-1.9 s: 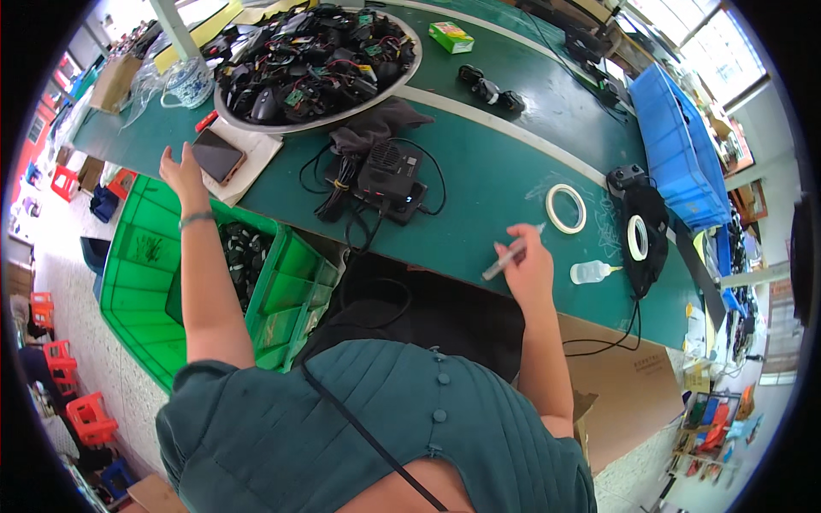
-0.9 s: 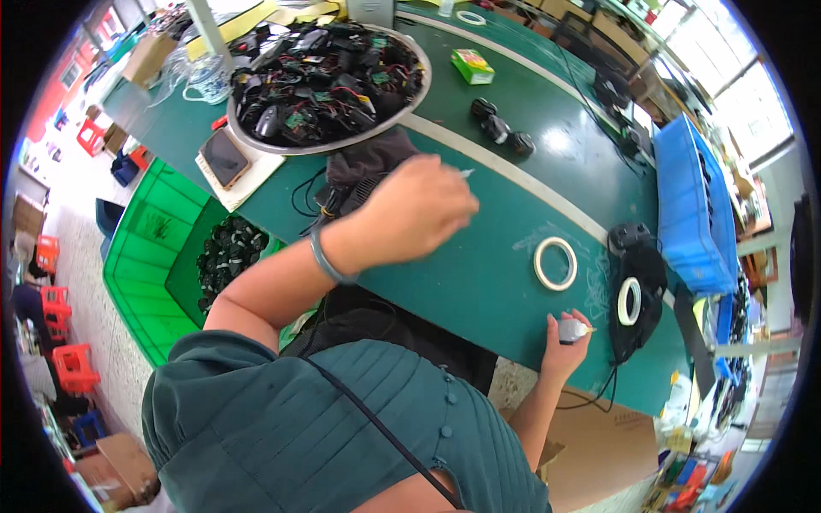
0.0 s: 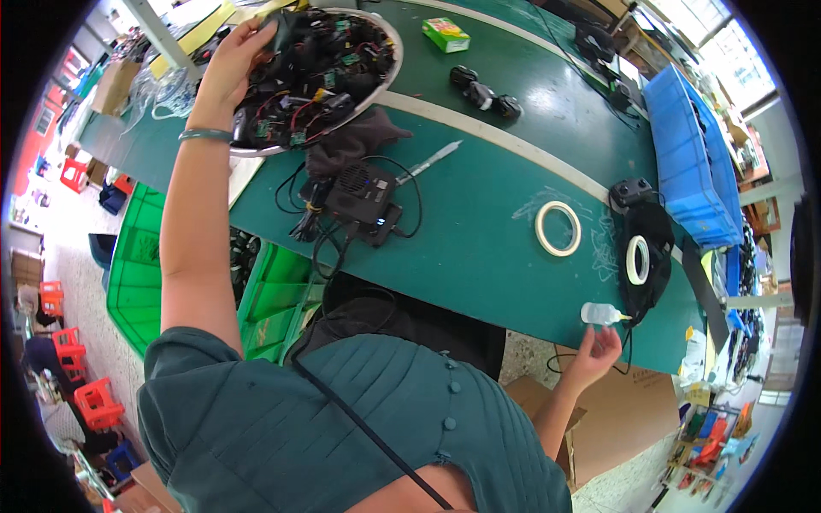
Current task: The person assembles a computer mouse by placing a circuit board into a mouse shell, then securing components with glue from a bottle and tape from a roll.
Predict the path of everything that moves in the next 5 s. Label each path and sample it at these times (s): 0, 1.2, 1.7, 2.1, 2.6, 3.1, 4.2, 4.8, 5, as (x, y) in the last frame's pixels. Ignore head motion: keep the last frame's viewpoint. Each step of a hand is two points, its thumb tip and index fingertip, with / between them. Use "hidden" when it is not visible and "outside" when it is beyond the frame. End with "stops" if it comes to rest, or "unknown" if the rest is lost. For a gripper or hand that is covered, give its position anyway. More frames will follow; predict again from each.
open black mouse with circuit board and wired battery: (287, 31) (435, 266) (466, 251) (476, 261) stops
left hand: (269, 31)/(272, 24) (405, 276)/(424, 278) (447, 252)/(462, 248) (447, 243)/(456, 246) (456, 275)/(477, 238) (446, 261)/(471, 242) (467, 294)/(473, 279) (466, 295)/(474, 289) (467, 295)/(478, 288)
right hand: (588, 327)/(609, 327) (490, 290)/(501, 273) (495, 282)/(508, 279) (493, 307)/(505, 302) (494, 269)/(500, 258) (486, 289)/(495, 288) (499, 284)/(499, 270) (501, 278)/(498, 269) (498, 277)/(496, 273)

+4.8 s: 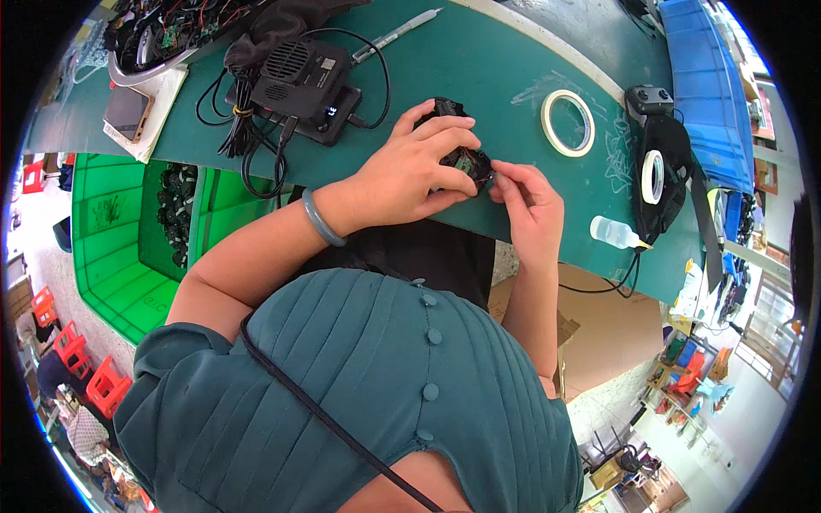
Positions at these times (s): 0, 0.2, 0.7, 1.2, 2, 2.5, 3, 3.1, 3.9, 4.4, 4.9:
right hand: (499, 178)/(495, 166) (495, 175)/(492, 171) (497, 180)/(496, 179) (498, 184)/(493, 170) (491, 185)/(495, 177) (496, 188)/(495, 180) (496, 188)/(494, 180) (495, 190)/(494, 182) (489, 195)/(492, 184) (490, 187)/(497, 180) (487, 184)/(495, 176)

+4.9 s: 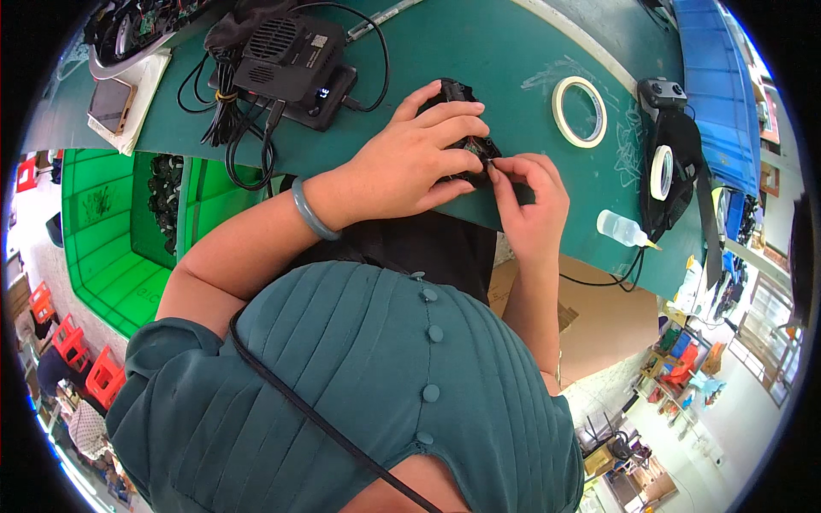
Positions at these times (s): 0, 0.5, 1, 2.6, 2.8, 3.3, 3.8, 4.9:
left hand: (462, 187)/(471, 169) (463, 185)/(471, 167) (464, 187)/(472, 175) (461, 186)/(469, 169) (461, 186)/(470, 169) (464, 182)/(491, 166) (454, 179)/(486, 157) (454, 186)/(474, 171)
right hand: (493, 172)/(501, 165) (501, 170)/(508, 165) (499, 176)/(507, 170) (485, 198)/(492, 169) (498, 199)/(498, 175) (507, 190)/(511, 169) (489, 187)/(498, 163) (496, 183)/(499, 162)

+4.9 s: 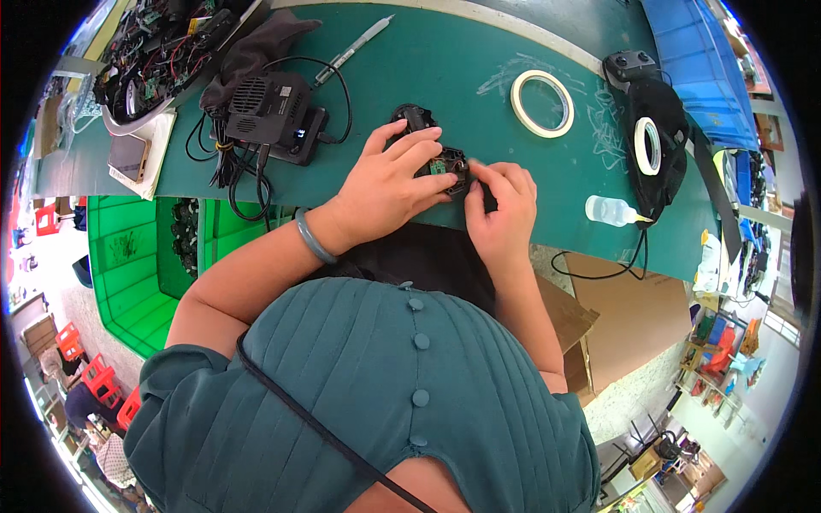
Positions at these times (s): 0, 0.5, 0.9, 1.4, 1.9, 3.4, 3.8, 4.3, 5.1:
clear glue bottle with yellow nozzle: (609, 210) (609, 210) (609, 210) (585, 193) (536, 188) (510, 153) stops
left hand: (437, 199)/(451, 182) (439, 199)/(454, 182) (432, 194)/(449, 154) (407, 151)/(424, 103) (428, 183)/(435, 150) (429, 181)/(448, 159) (428, 179)/(447, 159) unknown
right hand: (477, 190)/(474, 169) (479, 187)/(473, 169) (591, 227)/(627, 230) (566, 189)/(589, 178) (519, 201)/(552, 171) (513, 138)/(528, 137) (513, 138)/(529, 138) (509, 138)/(528, 136) (506, 137)/(526, 135)

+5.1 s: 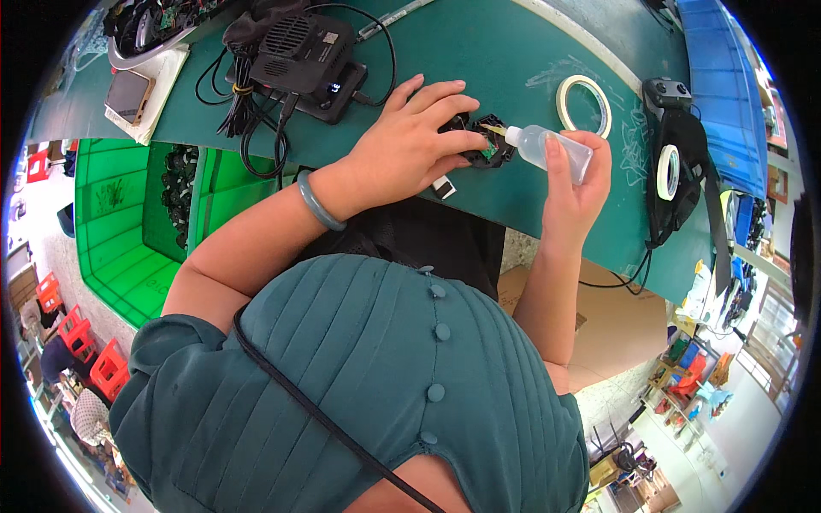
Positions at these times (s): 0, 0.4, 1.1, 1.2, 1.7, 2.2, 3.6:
clear glue bottle with yellow nozzle: (550, 153) (565, 152) (586, 187) (585, 189) (576, 185) (579, 181) (622, 210)
left hand: (457, 161)/(482, 144) (455, 160)/(481, 145) (457, 161)/(481, 145) (457, 160)/(481, 144) (457, 160)/(480, 143) (457, 160)/(480, 144) (439, 148)/(476, 75)
right hand: (548, 136)/(566, 137) (568, 138)/(577, 139) (595, 175)/(600, 176) (592, 176)/(598, 177) (582, 173)/(590, 173) (585, 168)/(593, 170) (598, 207)/(621, 191)

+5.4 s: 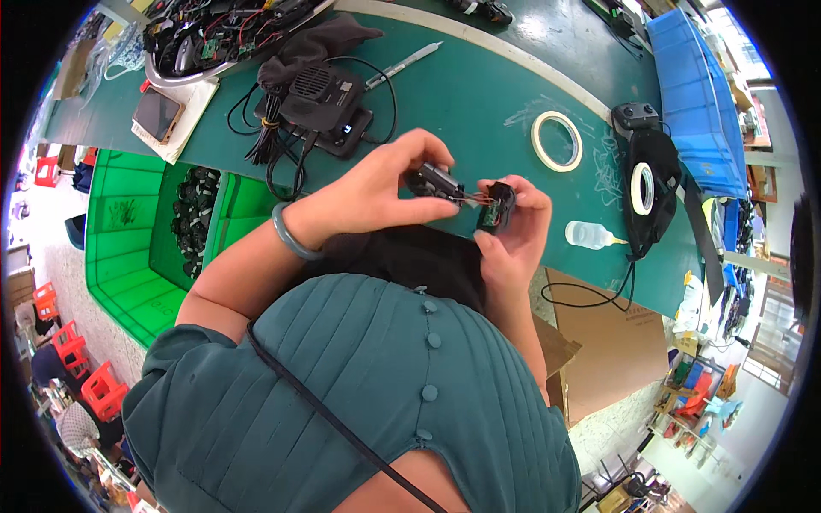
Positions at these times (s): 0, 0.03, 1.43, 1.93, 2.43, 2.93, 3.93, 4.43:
open black mouse with circuit board and wired battery: (464, 196) (465, 200) (435, 169) (422, 173) (429, 182) (443, 170) (459, 173) (459, 178)
left hand: (445, 205)/(446, 165) (447, 203)/(449, 177) (439, 191)/(440, 146) (415, 186)/(433, 147) (418, 195)/(447, 165) (437, 192)/(450, 145) (433, 190)/(457, 144) (445, 201)/(464, 153)
right hand: (477, 230)/(515, 192) (474, 234)/(519, 195) (471, 202)/(490, 189) (425, 226)/(434, 212) (460, 190)/(476, 170) (471, 180)/(483, 163) (493, 182)/(506, 182) (467, 206)/(497, 175)

